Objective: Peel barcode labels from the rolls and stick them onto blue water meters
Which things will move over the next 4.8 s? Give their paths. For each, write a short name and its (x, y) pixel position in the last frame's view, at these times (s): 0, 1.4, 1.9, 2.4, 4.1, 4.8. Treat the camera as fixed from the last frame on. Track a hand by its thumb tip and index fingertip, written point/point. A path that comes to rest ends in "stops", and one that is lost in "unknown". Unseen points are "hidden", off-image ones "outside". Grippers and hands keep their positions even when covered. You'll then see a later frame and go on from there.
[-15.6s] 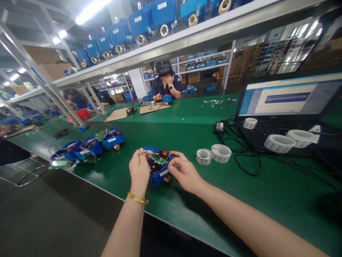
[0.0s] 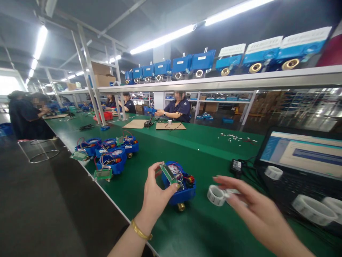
blue water meter with circuit board: (179, 184) (182, 180) (179, 182) (177, 183) (162, 165) (162, 165)
left hand: (176, 182)/(161, 164) (191, 184)/(174, 161) unknown
right hand: (230, 195)/(222, 181) (190, 176)/(187, 182) unknown

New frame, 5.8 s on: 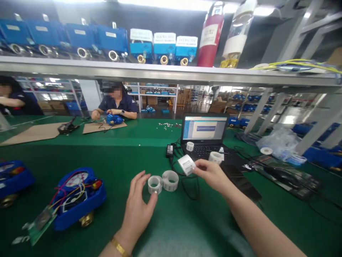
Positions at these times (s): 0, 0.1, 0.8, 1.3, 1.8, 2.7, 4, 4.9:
blue water meter with circuit board: (77, 198) (77, 198) (77, 198) (77, 198) (77, 198) (84, 200) (102, 221) (103, 221)
white barcode label roll: (186, 165) (175, 179) (168, 201) (167, 200) (163, 196) (193, 192) stops
small white barcode label: hidden hidden hidden hidden hidden (186, 176) (105, 228) (106, 224)
left hand: (153, 192)/(151, 177) (159, 200)/(152, 177) (166, 210)/(171, 193) (165, 209)/(171, 194) (166, 203)/(162, 187) (60, 229)/(64, 231) (85, 227)/(99, 219) (86, 229)/(100, 220)
right hand: (192, 170)/(191, 171) (182, 182)/(181, 184) (175, 196)/(173, 195) (173, 198)/(174, 197) (178, 195)/(179, 182) (192, 183)/(190, 177) (116, 211)/(114, 220) (117, 208)/(115, 216)

